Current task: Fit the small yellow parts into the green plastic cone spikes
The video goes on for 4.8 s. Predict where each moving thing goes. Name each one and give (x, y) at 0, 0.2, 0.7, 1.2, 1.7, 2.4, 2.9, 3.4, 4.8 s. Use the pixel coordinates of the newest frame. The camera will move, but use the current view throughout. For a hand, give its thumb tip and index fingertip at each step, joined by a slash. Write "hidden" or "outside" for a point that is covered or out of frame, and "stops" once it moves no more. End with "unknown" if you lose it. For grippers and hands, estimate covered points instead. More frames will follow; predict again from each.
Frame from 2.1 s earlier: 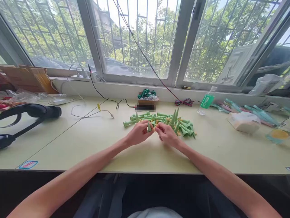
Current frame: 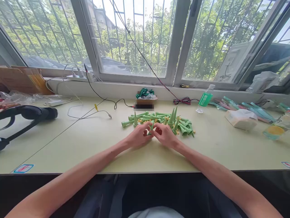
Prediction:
green plastic cone spike: (151, 129) (151, 129) (157, 125) (180, 103) (175, 103) (173, 107) (174, 105) stops
left hand: (153, 135)/(154, 129) (153, 136)/(154, 129) (154, 131)/(154, 127) (153, 133)/(153, 131) (152, 132)/(152, 133) (151, 131)/(151, 133) (143, 120)/(142, 123) (144, 123)/(144, 125) (150, 122)/(150, 124)
right hand: (151, 131)/(152, 131) (151, 132)/(151, 133) (159, 125)/(161, 129) (182, 102)/(182, 108) (175, 100)/(177, 106) (175, 102)/(179, 103) (148, 125)/(148, 126) (149, 129)/(147, 123) (147, 127)/(145, 123)

